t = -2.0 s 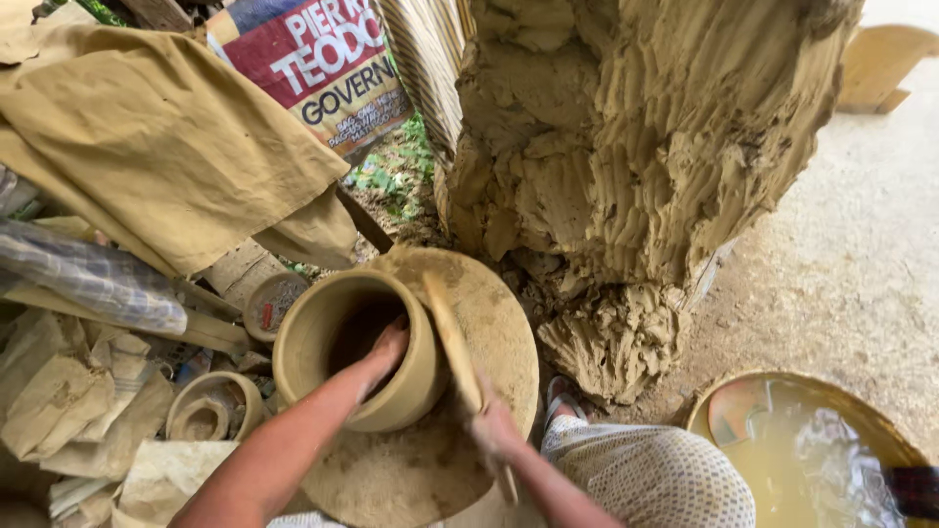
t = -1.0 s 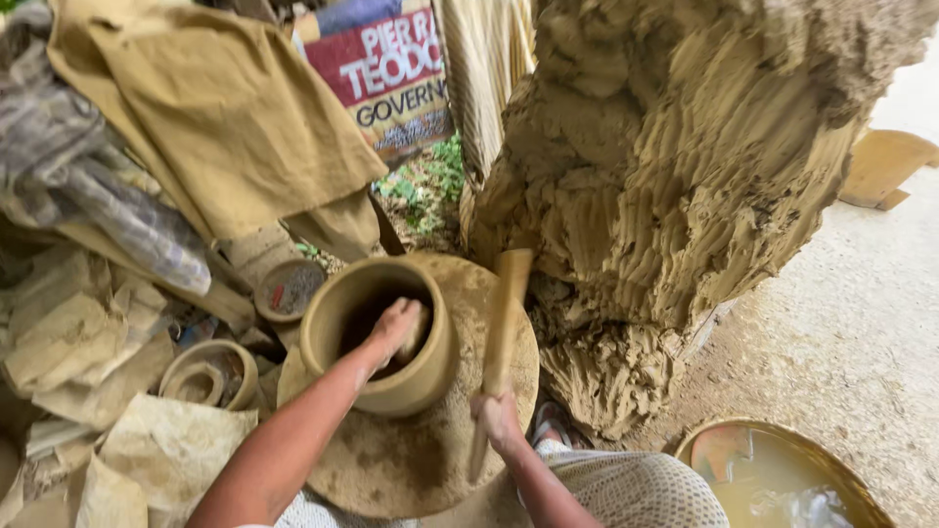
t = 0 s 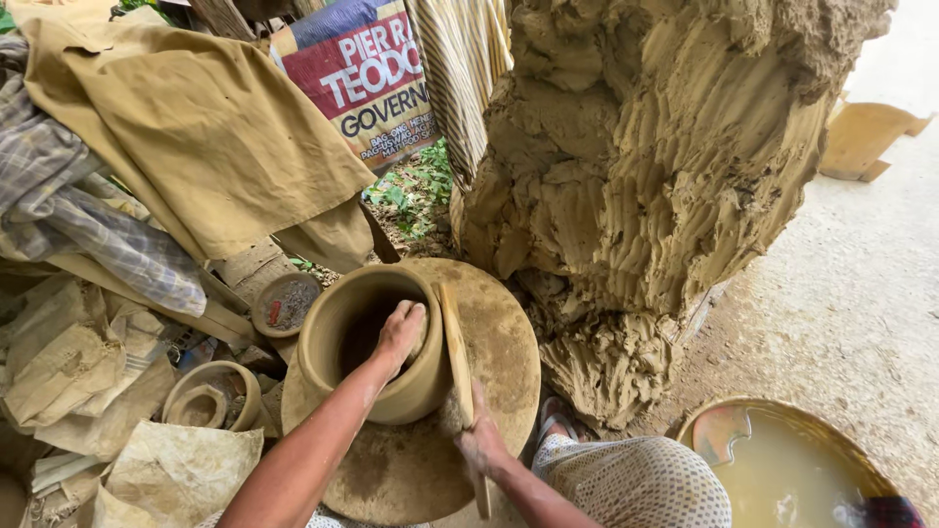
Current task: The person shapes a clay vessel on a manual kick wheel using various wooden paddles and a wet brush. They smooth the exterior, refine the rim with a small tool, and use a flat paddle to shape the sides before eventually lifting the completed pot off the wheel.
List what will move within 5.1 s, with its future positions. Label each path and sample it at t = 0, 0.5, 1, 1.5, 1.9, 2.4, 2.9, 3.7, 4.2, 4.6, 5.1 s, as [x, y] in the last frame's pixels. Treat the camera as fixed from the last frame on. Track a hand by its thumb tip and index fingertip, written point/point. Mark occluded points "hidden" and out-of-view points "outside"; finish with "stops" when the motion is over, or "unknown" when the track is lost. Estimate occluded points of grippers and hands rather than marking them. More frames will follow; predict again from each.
wooden paddle: [462, 389] [464, 370] [504, 345] [479, 378] [505, 342] [460, 372] [479, 377] [511, 346] [466, 375] [519, 346] [463, 384]
right hand: [465, 432]/[474, 374] [459, 406]/[477, 361] [481, 398]/[494, 358] [474, 411]/[483, 380] [481, 401]/[493, 356] [471, 401]/[475, 364] [471, 400]/[483, 365] [485, 414]/[505, 352] [467, 411]/[483, 359] [486, 399]/[508, 354] [468, 425]/[479, 368]

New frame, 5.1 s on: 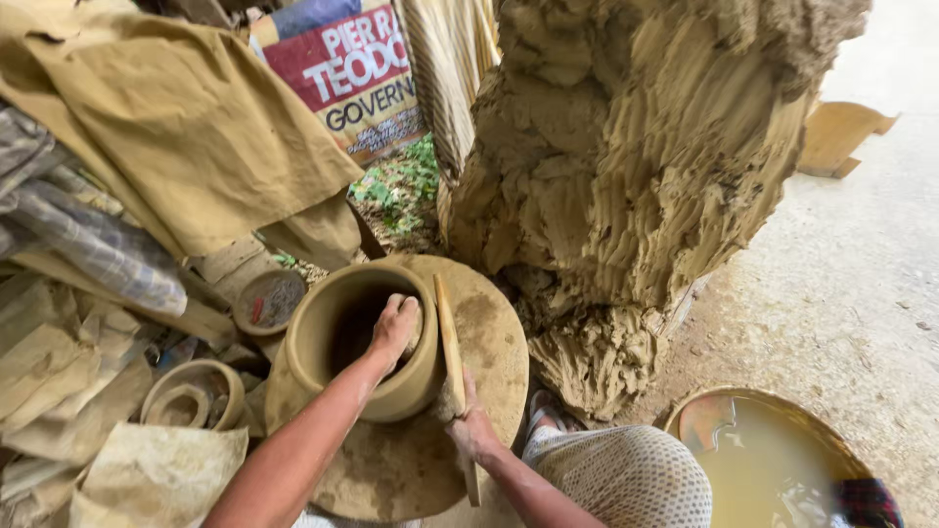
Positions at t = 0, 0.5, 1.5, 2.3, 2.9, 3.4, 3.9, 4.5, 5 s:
clay pot: [364, 342] [364, 338] [374, 338] [375, 346] [374, 345] [365, 347] [359, 337] [381, 333] [369, 334]
wooden paddle: [455, 381] [456, 377] [482, 355] [469, 374] [493, 354] [455, 375] [453, 369] [476, 380] [483, 345]
round pottery wheel: [398, 389] [398, 384] [405, 387] [409, 392] [406, 393] [411, 386] [402, 380] [418, 382] [404, 383]
right hand: [460, 421]/[470, 365] [463, 408]/[468, 361] [472, 394]/[474, 368] [472, 417]/[483, 361] [477, 405]/[481, 367] [463, 409]/[471, 363] [465, 409]/[472, 360] [477, 414]/[480, 363] [475, 393]/[488, 348]

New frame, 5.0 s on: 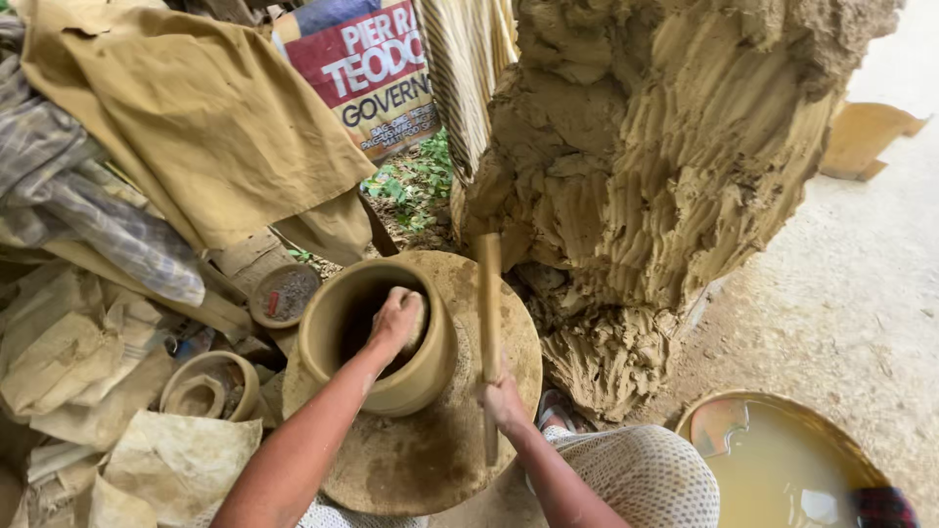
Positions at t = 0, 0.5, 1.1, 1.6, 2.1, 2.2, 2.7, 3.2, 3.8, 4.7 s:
clay pot: [377, 336] [386, 334] [381, 331] [383, 342] [393, 348] [394, 343] [391, 351] [451, 318] [451, 318] [422, 321]
wooden paddle: [490, 346] [505, 336] [473, 379] [479, 367] [494, 378] [487, 377] [494, 384] [540, 409] [502, 391] [530, 386]
round anvil stone: [415, 318] [414, 319] [426, 318] [425, 324] [434, 320] [433, 320] [425, 321] [201, 450] hidden hidden
round pottery wheel: [412, 384] [428, 378] [418, 380] [417, 391] [427, 397] [428, 394] [424, 404] [475, 379] [475, 379] [447, 373]
left hand: [419, 296]/[417, 298] [418, 296]/[418, 299] [424, 294]/[420, 297] [420, 299]/[417, 303] [427, 295]/[425, 301] [427, 294]/[426, 300] [403, 294]/[409, 304] [149, 448]/[188, 422] outside [423, 402]/[411, 370]
right hand: [483, 393]/[494, 348] [487, 380]/[503, 346] [467, 414]/[480, 358] [482, 406]/[487, 351] [486, 405]/[492, 363] [486, 404]/[491, 365] [486, 415]/[488, 386] [516, 416]/[517, 422] [485, 421]/[489, 411] [523, 417]/[524, 400]

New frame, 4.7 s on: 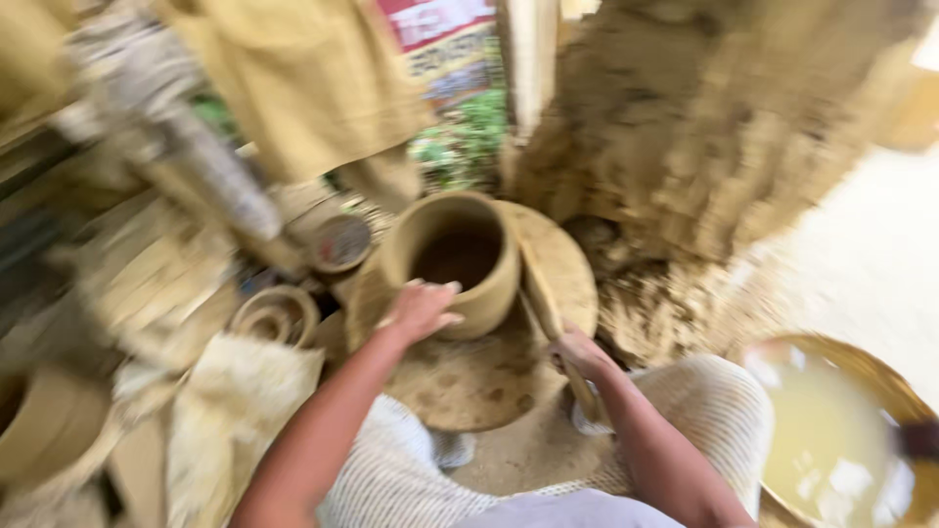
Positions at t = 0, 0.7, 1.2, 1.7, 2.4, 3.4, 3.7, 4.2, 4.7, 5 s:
clay pot: [452, 264] [432, 265] [437, 266] [439, 270] [440, 262] [439, 263] [439, 266] [442, 264] [432, 264] [440, 266]
wooden paddle: [552, 323] [526, 336] [530, 329] [547, 333] [538, 332] [549, 335] [549, 333] [549, 333] [534, 335] [542, 330]
round pottery wheel: [469, 317] [452, 319] [453, 319] [456, 324] [457, 318] [455, 321] [457, 322] [460, 320] [449, 320] [457, 324]
left hand: [459, 321]/[450, 293] [464, 320]/[445, 302] [490, 305]/[470, 287] [446, 325]/[432, 305] [488, 299]/[467, 287] [475, 308]/[454, 300] [488, 299]/[467, 293] [456, 316]/[439, 303] [472, 303]/[452, 295] [486, 302]/[468, 290]
right hand: [544, 349]/[546, 335] [520, 374]/[531, 324] [528, 371]/[542, 330] [530, 371]/[538, 347] [533, 367]/[541, 335] [534, 368]/[549, 330] [534, 372]/[551, 328] [531, 372]/[547, 327] [522, 371]/[535, 328] [524, 369]/[541, 332]

